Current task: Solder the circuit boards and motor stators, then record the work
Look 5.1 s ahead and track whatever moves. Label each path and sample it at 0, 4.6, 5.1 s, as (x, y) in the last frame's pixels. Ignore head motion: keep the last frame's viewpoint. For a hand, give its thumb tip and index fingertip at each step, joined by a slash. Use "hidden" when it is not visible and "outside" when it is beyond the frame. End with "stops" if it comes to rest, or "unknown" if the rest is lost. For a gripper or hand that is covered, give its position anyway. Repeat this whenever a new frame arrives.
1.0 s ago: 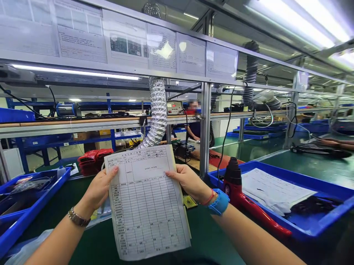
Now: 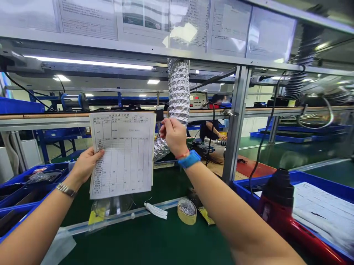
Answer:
printed paper record forms: (123, 154) hidden (148, 120)

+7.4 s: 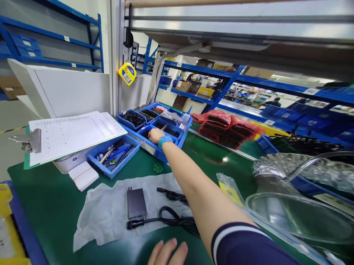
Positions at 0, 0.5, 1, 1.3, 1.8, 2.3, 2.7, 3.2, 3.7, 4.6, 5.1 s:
right hand: (146, 138)/(147, 136) (146, 137)/(148, 134) (149, 134)/(150, 133) (237, 189)/(228, 190) outside unknown

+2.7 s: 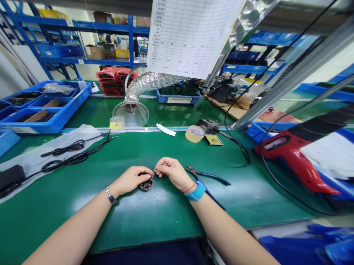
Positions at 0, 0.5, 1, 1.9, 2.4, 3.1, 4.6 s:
round motor stator with copper coils: (146, 183) (146, 182) (146, 182) (145, 183) (142, 180) (141, 190) (144, 183)
left hand: (151, 177)/(154, 177) (151, 176)/(154, 177) (151, 177)/(154, 177) (150, 178)/(148, 174) (143, 194)/(144, 173) (143, 195)/(146, 179) (134, 173)/(132, 177)
right hand: (156, 168)/(157, 168) (156, 171)/(154, 174) (155, 172)/(154, 175) (150, 174)/(150, 177) (149, 176)/(152, 180) (157, 183)/(153, 186) (141, 195)/(143, 180)

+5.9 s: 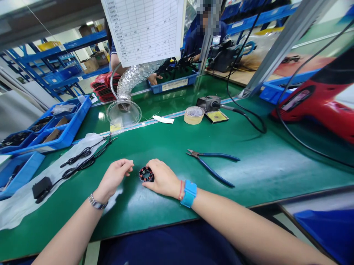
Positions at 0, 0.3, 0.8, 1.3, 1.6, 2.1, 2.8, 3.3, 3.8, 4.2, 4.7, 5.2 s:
corded soldering iron: (231, 108) (231, 108) (231, 108) (231, 108) (231, 108) (231, 108) (231, 108) (231, 108) (231, 108) (237, 106) (224, 134) (185, 173)
thin solder wire: hidden hidden hidden hidden hidden hidden hidden hidden (152, 119) (160, 113) (167, 109) (127, 180)
left hand: (136, 162)/(133, 170) (138, 175)/(138, 178) (129, 167)/(127, 176) (133, 173)/(128, 180) (134, 172)/(130, 180) (133, 174)/(135, 180) (138, 184)/(136, 190) (142, 180)/(139, 184) (147, 123)/(148, 124) (161, 113)/(158, 112) (163, 114)/(163, 117) (126, 182)/(127, 186)
right hand: (143, 185)/(146, 172) (143, 185)/(147, 172) (143, 183)/(147, 172) (142, 184)/(147, 172) (143, 183)/(147, 172) (142, 182)/(148, 170) (142, 182)/(147, 171) (143, 182)/(147, 172) (223, 106)/(227, 109) (229, 102)/(231, 105) (203, 129)/(202, 123) (166, 169)/(164, 173)

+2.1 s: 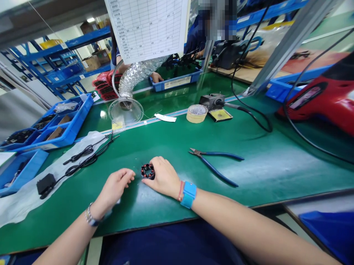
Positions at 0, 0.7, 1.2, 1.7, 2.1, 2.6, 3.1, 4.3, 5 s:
corded soldering iron: (234, 107) (234, 107) (234, 107) (234, 107) (243, 102) (228, 130) (185, 171) (174, 163) (162, 167)
thin solder wire: hidden hidden hidden (154, 117) (162, 111) (170, 107) (129, 177) (128, 179) (105, 160)
left hand: (135, 172)/(136, 178) (139, 182)/(138, 187) (144, 178)/(141, 182) (149, 121)/(150, 122) (163, 111)/(160, 110) (166, 112)/(165, 115) (128, 179)/(129, 183) (130, 179)/(131, 184) (116, 175)/(119, 169)
right hand: (143, 180)/(150, 168) (144, 180)/(149, 169) (145, 180)/(148, 170) (227, 103)/(232, 107) (234, 99)/(236, 103) (206, 128)/(206, 121) (169, 167)/(166, 172) (161, 162)/(163, 170) (152, 171)/(148, 162)

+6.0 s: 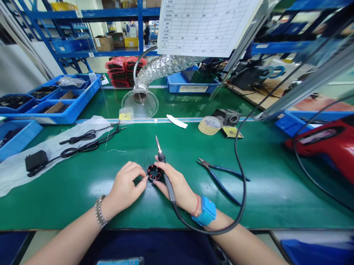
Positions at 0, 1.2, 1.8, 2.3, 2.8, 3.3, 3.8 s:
corded soldering iron: (166, 177) (178, 181) (188, 185) (185, 183) (185, 183) (202, 175) (229, 143)
thin solder wire: (115, 150) (122, 151) (133, 168) (133, 167) (133, 167) (125, 159) (119, 158)
left hand: (145, 175)/(146, 180) (120, 153)/(122, 150) (134, 170)/(135, 175) (134, 169)/(136, 173) (134, 169)/(135, 173) (124, 162)/(126, 166) (115, 164)/(123, 159)
right hand: (156, 180)/(154, 165) (165, 176)/(160, 171) (170, 176)/(162, 177) (167, 177)/(159, 177) (167, 177)/(159, 177) (180, 168)/(173, 166) (212, 132)/(214, 128)

